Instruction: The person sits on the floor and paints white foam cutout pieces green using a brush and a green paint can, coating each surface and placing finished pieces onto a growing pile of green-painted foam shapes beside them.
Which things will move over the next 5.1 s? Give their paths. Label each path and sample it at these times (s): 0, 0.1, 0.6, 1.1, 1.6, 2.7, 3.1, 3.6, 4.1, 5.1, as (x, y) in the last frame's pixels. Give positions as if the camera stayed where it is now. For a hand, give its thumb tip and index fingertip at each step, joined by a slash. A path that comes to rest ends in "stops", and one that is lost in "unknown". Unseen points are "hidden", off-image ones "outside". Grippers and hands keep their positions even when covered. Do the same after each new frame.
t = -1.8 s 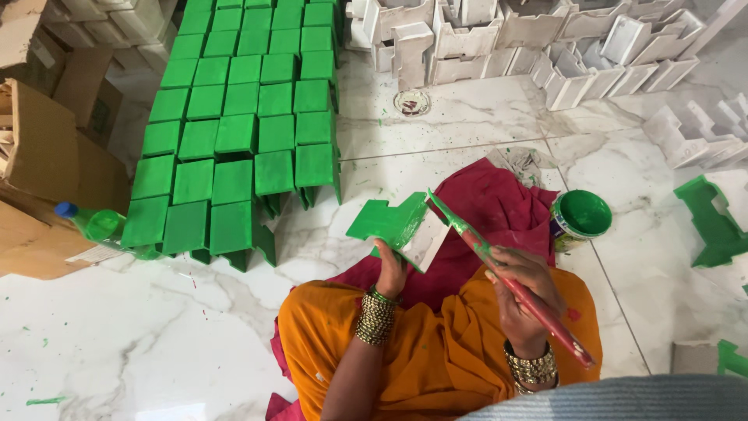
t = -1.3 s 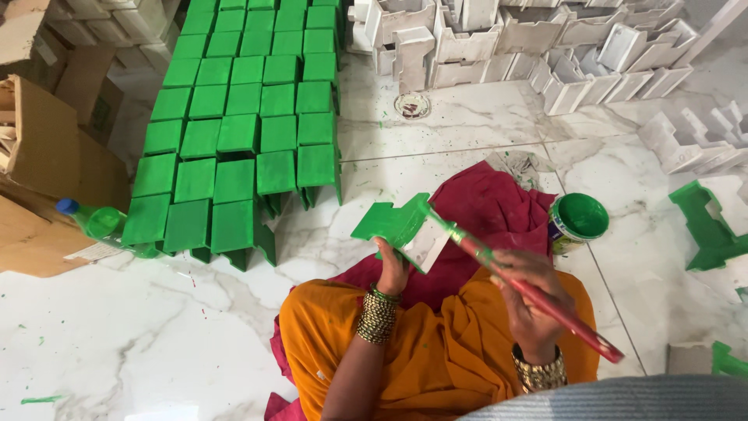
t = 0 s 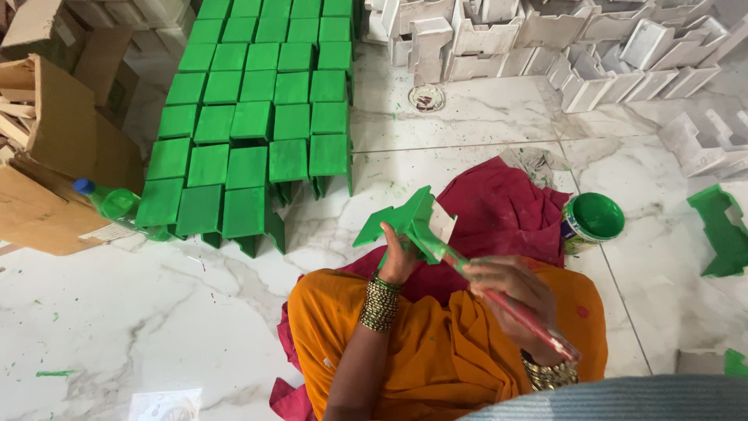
red-handled paintbrush: (491, 290) (501, 304) (514, 303) (517, 267) (503, 277) (491, 289) (497, 295) (514, 282) (499, 293) (479, 289)
U-shaped foam piece, mostly green: (408, 227) (407, 225) (407, 225) (411, 223) (411, 224) (405, 218) (403, 216) (401, 219) (396, 216) (401, 222)
left hand: (383, 218)/(431, 219) (383, 218)/(430, 220) (376, 221)/(423, 215) (387, 219)/(427, 222) (369, 221)/(423, 216) (347, 221)/(400, 202) (345, 223)/(397, 202) (341, 220)/(395, 201) (334, 219)/(388, 189) (335, 221)/(391, 188)
right hand: (471, 288)/(477, 283) (482, 302)/(488, 295) (493, 303)/(501, 297) (507, 266)/(529, 257) (488, 275)/(510, 267) (479, 290)/(495, 279) (481, 295)/(497, 283) (501, 285)/(510, 285) (498, 298)/(491, 300) (469, 298)/(467, 296)

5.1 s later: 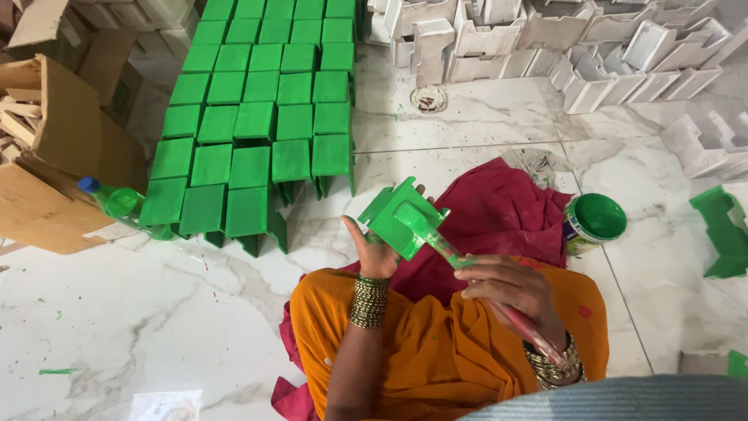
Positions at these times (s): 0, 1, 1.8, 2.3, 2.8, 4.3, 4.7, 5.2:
red-handled paintbrush: (482, 283) (516, 289) (527, 262) (521, 272) (514, 302) (568, 254) (569, 269) (506, 296)
right hand: (471, 292)/(470, 290) (504, 292)/(510, 278) (517, 264)/(529, 248) (513, 271)/(528, 260) (498, 301)/(513, 289) (556, 246)/(577, 245) (553, 261)/(574, 259) (492, 287)/(511, 282)

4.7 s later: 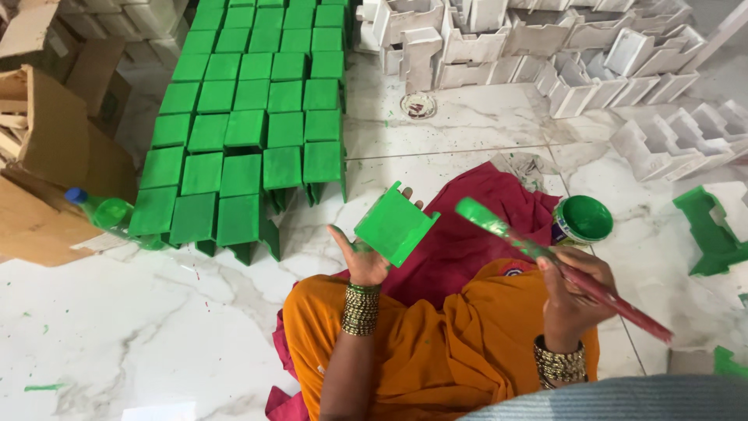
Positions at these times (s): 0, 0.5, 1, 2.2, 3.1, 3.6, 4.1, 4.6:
red-handled paintbrush: (559, 267) (499, 295) (512, 305) (518, 298) (574, 278) (555, 278) (572, 272) (567, 250)
U-shaped foam piece, mostly green: (395, 225) (387, 218) (384, 217) (380, 215) (385, 230) (385, 234) (387, 225) (343, 194)
left hand: (326, 226)/(386, 202) (331, 232)/(382, 203) (324, 228)/(378, 197) (315, 228)/(370, 199) (321, 228)/(375, 197) (323, 229)/(377, 207) (328, 224)/(378, 199) (283, 209)/(328, 176)
right hand: (543, 259)/(563, 257) (485, 286)/(504, 281) (495, 294)/(513, 289) (500, 289)/(517, 282) (571, 277)/(591, 280) (559, 278)/(575, 273) (576, 276)/(591, 276) (566, 243)/(575, 246)

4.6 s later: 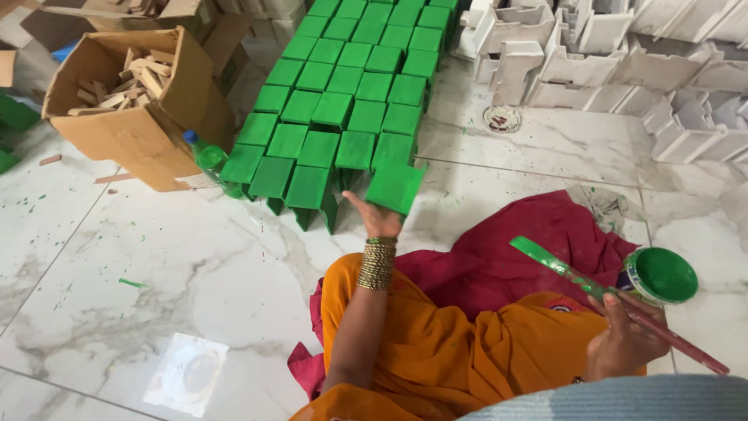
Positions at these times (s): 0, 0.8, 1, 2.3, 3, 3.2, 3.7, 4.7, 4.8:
red-handled paintbrush: (610, 299) (598, 290) (598, 290) (596, 291) (599, 291) (601, 293) (605, 298) (747, 375) outside
U-shaped foam piece, mostly green: (395, 187) (352, 191) (352, 190) (348, 188) (345, 189) (345, 189) (344, 188) (336, 200) (336, 200)
left hand: (338, 187)/(385, 168) (291, 199)/(304, 193) (292, 200)/(304, 195) (289, 201)/(308, 194) (283, 190)/(301, 182) (285, 189)/(300, 185) (283, 193)/(305, 183) (406, 223)/(395, 214) (454, 238)/(427, 226)
right hand: (611, 292)/(621, 298) (603, 292)/(607, 293) (604, 294)/(609, 295) (607, 298)/(606, 294) (608, 299)/(612, 294) (613, 300)/(620, 298) (612, 301)/(617, 303) outside outside

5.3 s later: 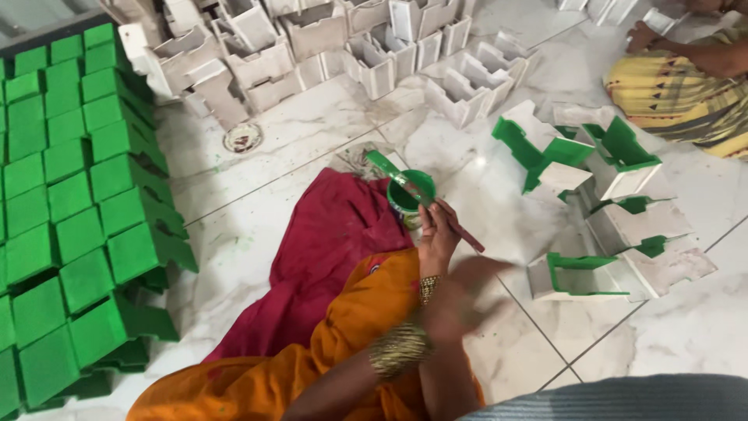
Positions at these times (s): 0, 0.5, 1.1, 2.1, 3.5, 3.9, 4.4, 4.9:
red-handled paintbrush: (423, 200) (462, 179) (448, 182) (393, 219) (394, 183) (393, 182) (383, 184) (406, 207)
U-shaped foam piece, white with green inside: (575, 277) (588, 275) (552, 278) (270, 257) (242, 285) (257, 285) (259, 280) (255, 276)
left hand: (501, 304)/(509, 270) (568, 281)/(579, 270) (537, 292)/(530, 294) (189, 296)/(202, 290) (216, 293)/(219, 273) (234, 292)/(236, 272) (234, 284)/(240, 271) (222, 287)/(228, 267)
right hand: (436, 193)/(442, 186) (477, 170)/(482, 165) (460, 173)/(467, 168) (400, 208)/(406, 203) (383, 174)/(390, 171) (379, 179)/(385, 175) (366, 176)/(382, 176) (396, 193)/(404, 188)

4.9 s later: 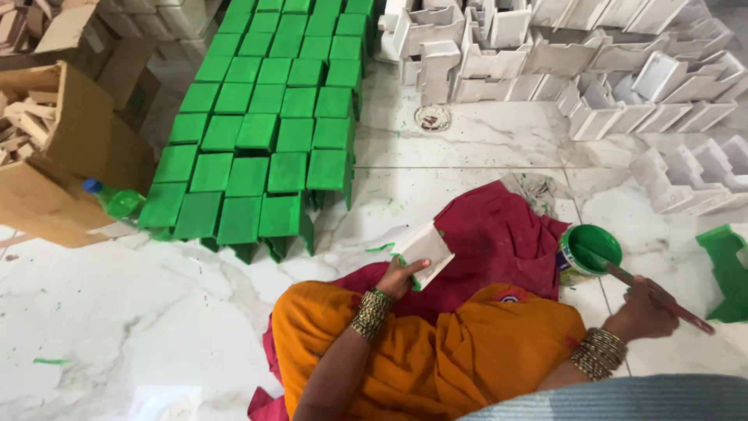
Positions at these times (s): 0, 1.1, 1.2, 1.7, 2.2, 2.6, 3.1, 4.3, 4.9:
red-handled paintbrush: (643, 288) (644, 332) (650, 336) (669, 349) (673, 355) (644, 307) (643, 315) (653, 344) (674, 370)
U-shaped foam piece, white with green inside: (421, 255) (403, 272) (404, 272) (407, 271) (406, 272) (400, 264) (393, 252) (415, 265) (413, 274)
left hand: (433, 258)/(430, 242) (415, 276)/(415, 262) (416, 278)/(416, 263) (420, 278)/(417, 262) (424, 274)/(418, 281) (442, 285)/(426, 274) (441, 293)/(433, 271) (436, 295)/(436, 290) (432, 305)/(430, 302)
right hand: (641, 269)/(651, 269) (637, 321)/(654, 322) (645, 326)/(662, 327) (691, 343)/(696, 347) (704, 342)/(707, 350) (629, 325)/(662, 306) (657, 318)/(654, 313) (669, 337)/(669, 334) (680, 348)/(696, 355)

